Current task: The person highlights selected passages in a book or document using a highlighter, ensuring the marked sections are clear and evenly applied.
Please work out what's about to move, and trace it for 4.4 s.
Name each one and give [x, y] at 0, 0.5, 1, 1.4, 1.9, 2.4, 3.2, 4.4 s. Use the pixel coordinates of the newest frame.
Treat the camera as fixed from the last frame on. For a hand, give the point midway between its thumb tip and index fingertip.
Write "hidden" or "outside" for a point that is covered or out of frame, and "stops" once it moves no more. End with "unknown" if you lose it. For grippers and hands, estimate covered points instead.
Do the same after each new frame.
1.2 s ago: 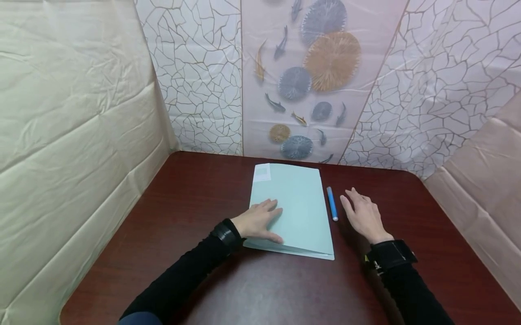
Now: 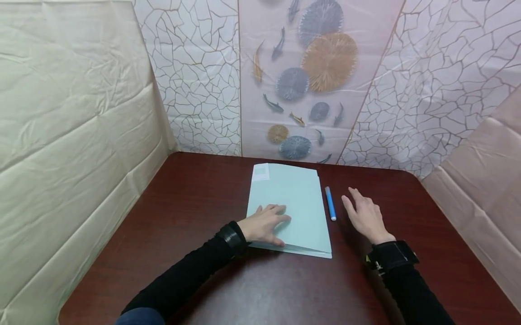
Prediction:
mint green folder with printed pages: [287, 207] [289, 203] [290, 200] [290, 196] [286, 187] [272, 177] [251, 181] [234, 189]
left hand: [292, 231] [290, 229] [288, 227] [289, 223] [287, 218] [274, 212] [248, 200] [222, 195]

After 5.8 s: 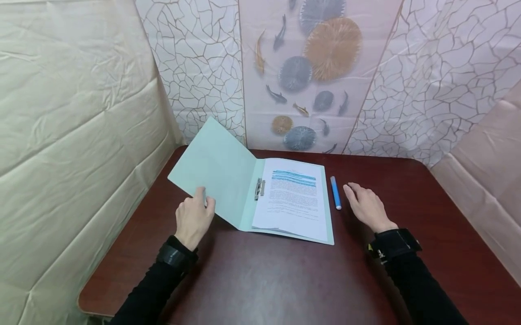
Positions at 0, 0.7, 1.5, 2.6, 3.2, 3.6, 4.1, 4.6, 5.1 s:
blue highlighter: [335, 192] [335, 192] [335, 192] [334, 191] [336, 191] [339, 190] [342, 181] [338, 177] [333, 181]
clear highlighter cap: [333, 179] [333, 179] [333, 179] [332, 178] [332, 179] [329, 180] [328, 173] [321, 171] [315, 179]
left hand: [213, 195] [235, 216] [252, 220] [249, 213] [257, 199] [263, 196] [266, 195] [269, 194] [273, 194]
right hand: [351, 185] [352, 186] [350, 188] [344, 201] [344, 202] [351, 201] [355, 185] [349, 179] [344, 180]

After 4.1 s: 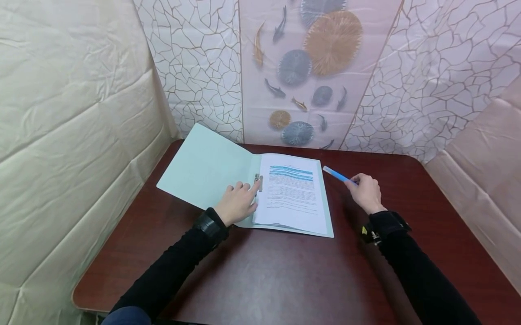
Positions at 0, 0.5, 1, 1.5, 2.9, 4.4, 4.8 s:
blue highlighter: [339, 177] [336, 173] [331, 177] [325, 180] [311, 186] [306, 189] [305, 188]
clear highlighter cap: [326, 169] [319, 167] [313, 175] [307, 181] [293, 191] hidden hidden
left hand: [264, 191] [267, 190] [271, 189] [275, 188] [291, 192] [299, 194] [301, 194]
right hand: [352, 182] [347, 175] [342, 176] [336, 177] [321, 181] [316, 186] [313, 186]

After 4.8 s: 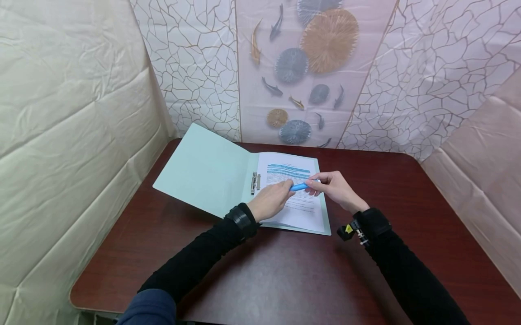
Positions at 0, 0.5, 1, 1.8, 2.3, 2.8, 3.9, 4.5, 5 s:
blue highlighter: [302, 186] [302, 187] [302, 185] [302, 186] [303, 188] [305, 186] [307, 186] [325, 171] [331, 165]
left hand: [298, 192] [298, 192] [301, 191] [300, 193] [304, 192] [305, 191] [305, 192] [283, 224] [278, 231]
right hand: [310, 184] [309, 185] [309, 183] [308, 184] [309, 186] [306, 189] [312, 187] [331, 171] [337, 164]

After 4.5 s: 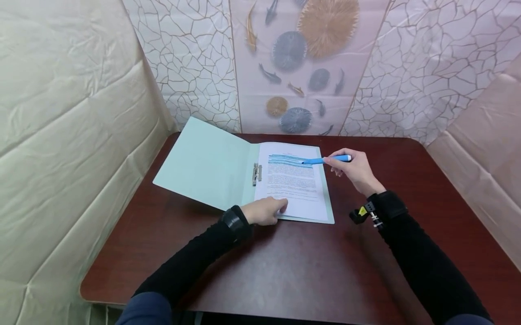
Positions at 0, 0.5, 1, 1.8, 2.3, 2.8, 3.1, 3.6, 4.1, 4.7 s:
blue highlighter: [326, 160] [332, 153] [335, 151] [340, 149] [341, 146] [341, 145] [339, 144] [332, 143] [323, 143] [310, 146]
left hand: [285, 215] [280, 222] [280, 222] [284, 201] [285, 202] unknown
right hand: [332, 160] [338, 152] [341, 149] [345, 144] [341, 142] [341, 141] [338, 141] [329, 140] [321, 140] [307, 143]

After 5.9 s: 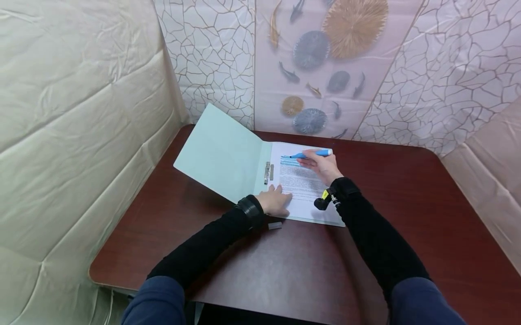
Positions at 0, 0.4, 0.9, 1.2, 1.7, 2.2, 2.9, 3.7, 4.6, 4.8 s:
blue highlighter: [311, 154] [305, 156] [301, 159] [299, 161] [299, 161] stops
right hand: [309, 152] [304, 155] [301, 157] [299, 159] stops

